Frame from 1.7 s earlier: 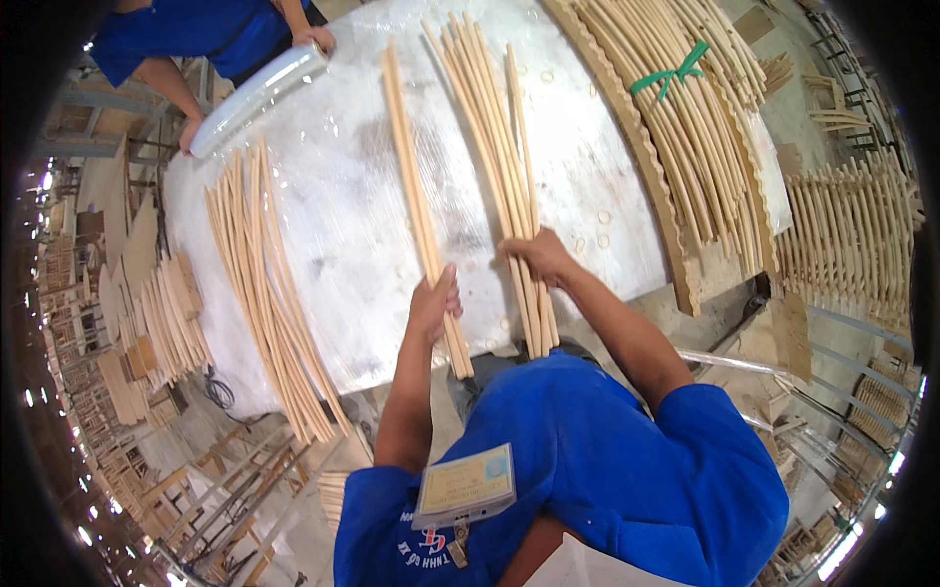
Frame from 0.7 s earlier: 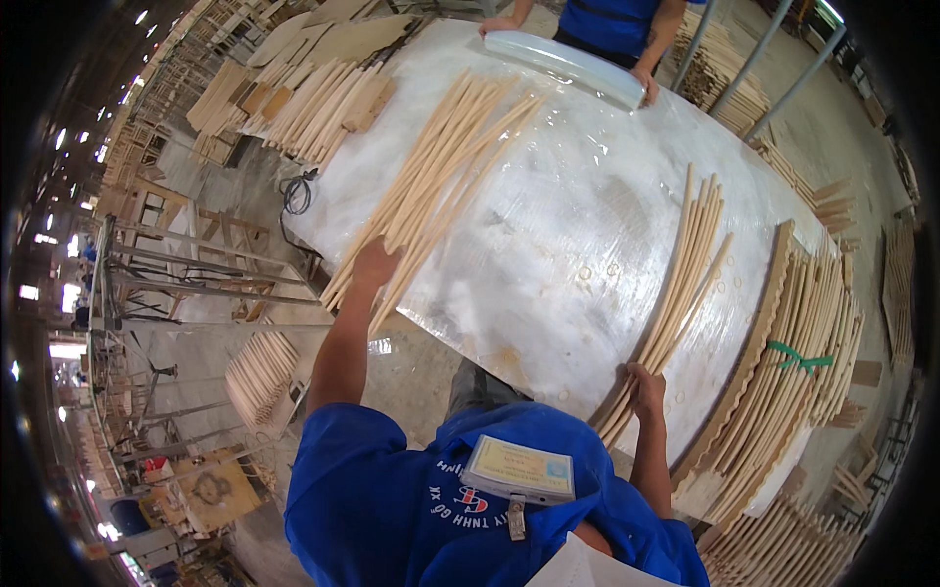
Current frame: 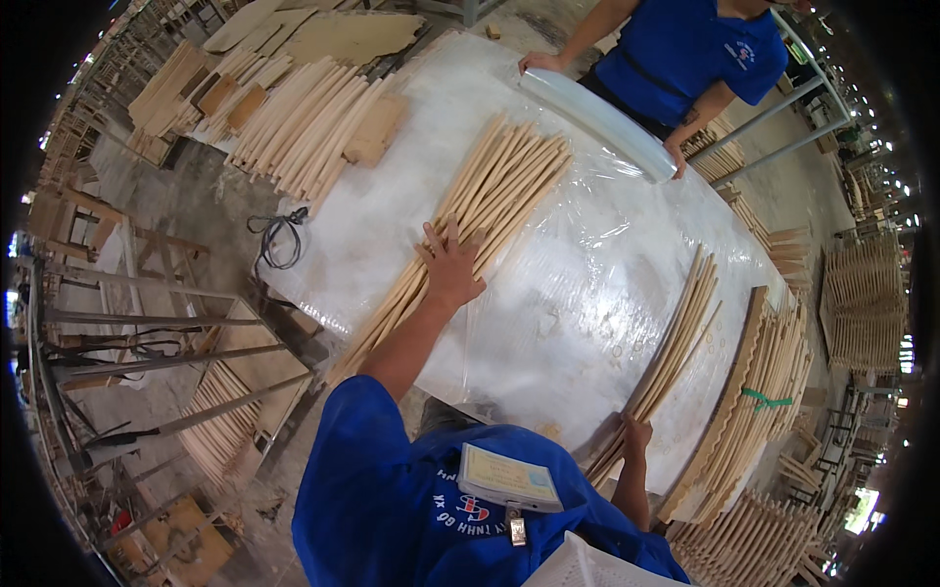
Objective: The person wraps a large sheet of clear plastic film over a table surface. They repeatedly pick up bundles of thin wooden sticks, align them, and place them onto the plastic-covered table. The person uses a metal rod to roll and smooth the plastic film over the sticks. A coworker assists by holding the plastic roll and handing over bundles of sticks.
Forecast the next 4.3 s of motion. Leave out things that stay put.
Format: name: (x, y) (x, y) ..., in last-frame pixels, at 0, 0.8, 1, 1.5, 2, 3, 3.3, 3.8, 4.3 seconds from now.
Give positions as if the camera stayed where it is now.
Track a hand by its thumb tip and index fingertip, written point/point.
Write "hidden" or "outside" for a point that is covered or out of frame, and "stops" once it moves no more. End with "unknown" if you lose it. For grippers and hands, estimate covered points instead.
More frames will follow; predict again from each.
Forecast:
large bundle of wooden sticks: (458, 227) (396, 209) (368, 206) (376, 228) (391, 224) (285, 179) (263, 161) (303, 136) (287, 120)
slim bundle of wooden sticks: (673, 360) (666, 363) (659, 359) (659, 349) (652, 324) stops
left hand: (479, 281)/(480, 228) (393, 259)/(371, 203) (359, 249)/(332, 207) (383, 268)/(344, 243) (389, 283)/(356, 248) (276, 359)/(286, 314) (274, 218)/(273, 199) (309, 145)/(293, 135) (281, 111)/(285, 104)
right hand: (625, 411)/(628, 411) (616, 411)/(618, 410) (610, 411)/(613, 411) (617, 391)/(650, 394) (423, 276)/(414, 285) (252, 321)/(281, 319) (245, 186)/(282, 200) (314, 131)/(333, 123) (288, 104)/(307, 83)

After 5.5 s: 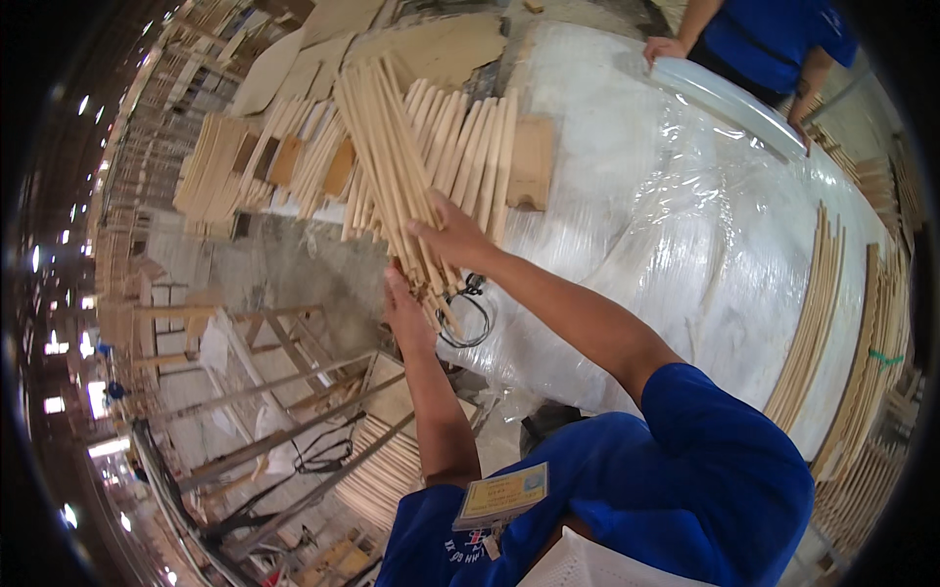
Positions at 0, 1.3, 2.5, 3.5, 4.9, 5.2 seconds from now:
large bundle of wooden sticks: (399, 191) (412, 162) stops
slim bundle of wooden sticks: (812, 320) (812, 320) (806, 348) (887, 335) (848, 308) (733, 341)
left hand: (386, 275)/(399, 260) (395, 346)/(417, 327) (788, 385)/(776, 377) (808, 389)/(809, 365) (816, 378)/(814, 354) (769, 361)/(766, 364)
right hand: (410, 224)/(430, 193) (517, 336)/(516, 296) (756, 412)/(752, 408) (858, 408)/(878, 375) (834, 396)/(853, 364) (763, 415)/(770, 393)

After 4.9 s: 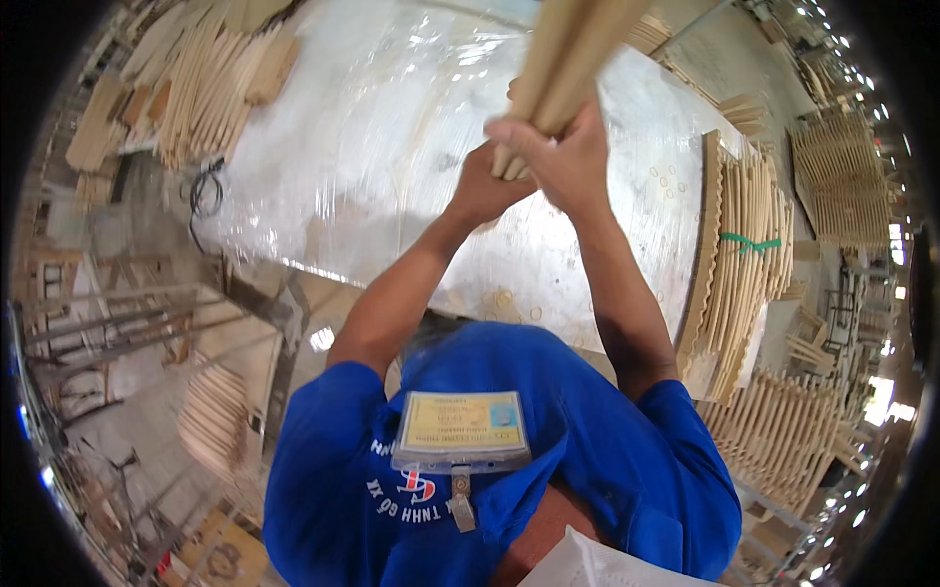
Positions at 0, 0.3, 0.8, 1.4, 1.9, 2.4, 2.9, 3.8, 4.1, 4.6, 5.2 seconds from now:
slim bundle of wooden sticks: (558, 81) (381, 137) (398, 208) (388, 240) (378, 235) (386, 237) (385, 202) (371, 106) (368, 109) stops
clear plastic film sheet: (448, 95) (448, 95) (448, 95) (448, 95) (461, 84) (468, 90) (464, 85) (488, 85) (485, 79) (490, 74) (476, 82)
left hand: (537, 172)/(526, 148) (441, 157)/(442, 164) (494, 290)/(487, 258) (475, 308)/(474, 307) (469, 313)/(470, 310) (452, 311)/(464, 301) (434, 238)/(442, 222) (408, 131)/(402, 117) (403, 128)/(396, 113) (408, 135)/(401, 121) (414, 138)/(407, 124)
right hand: (501, 131)/(535, 94) (502, 257)/(513, 235) (529, 301)/(533, 293) (471, 171)/(481, 186) (473, 126)/(477, 136) (520, 154)/(518, 161) (542, 152)/(541, 157) (576, 154)/(573, 163) (576, 145)/(577, 149) (591, 104)/(606, 125) (543, 115)/(543, 120)

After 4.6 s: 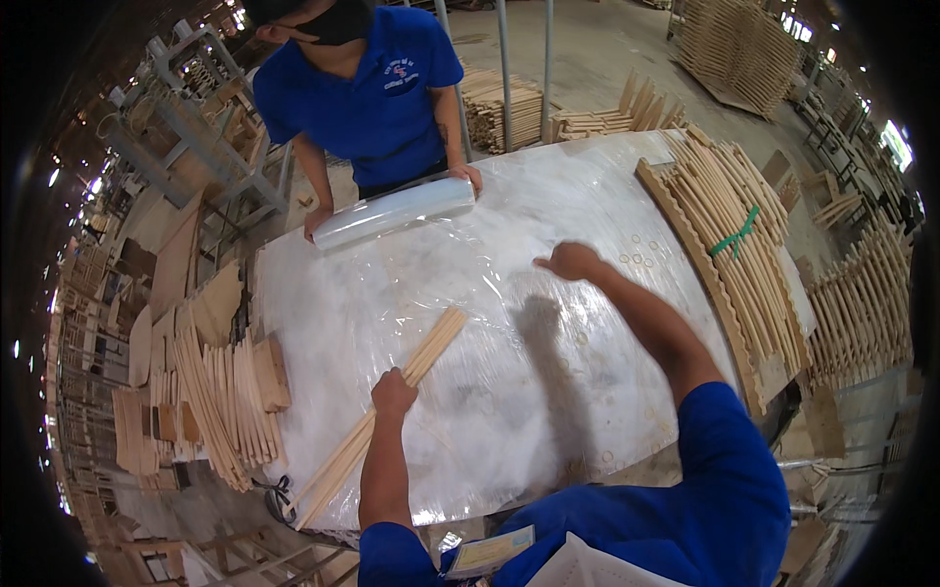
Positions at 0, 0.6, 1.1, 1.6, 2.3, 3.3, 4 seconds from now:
slim bundle of wooden sticks: (382, 411) (378, 413) (457, 421) (454, 440) (518, 337) (529, 372) (464, 436)
clear plastic film sheet: (441, 271) (434, 281) (520, 278) (524, 307) (541, 290) (533, 298) (534, 308)
left hand: (416, 383)/(402, 373) (422, 383)/(409, 373) (498, 412)/(487, 400) (488, 437)/(478, 420) (547, 339)/(543, 323) (575, 357)/(567, 341) (495, 438)/(488, 418)
right hand: (535, 258)/(559, 258) (506, 288)/(509, 289) (614, 307)/(618, 311) (609, 347)/(608, 353) (631, 361)/(625, 378) (632, 357)/(627, 372) (629, 354)/(626, 370)

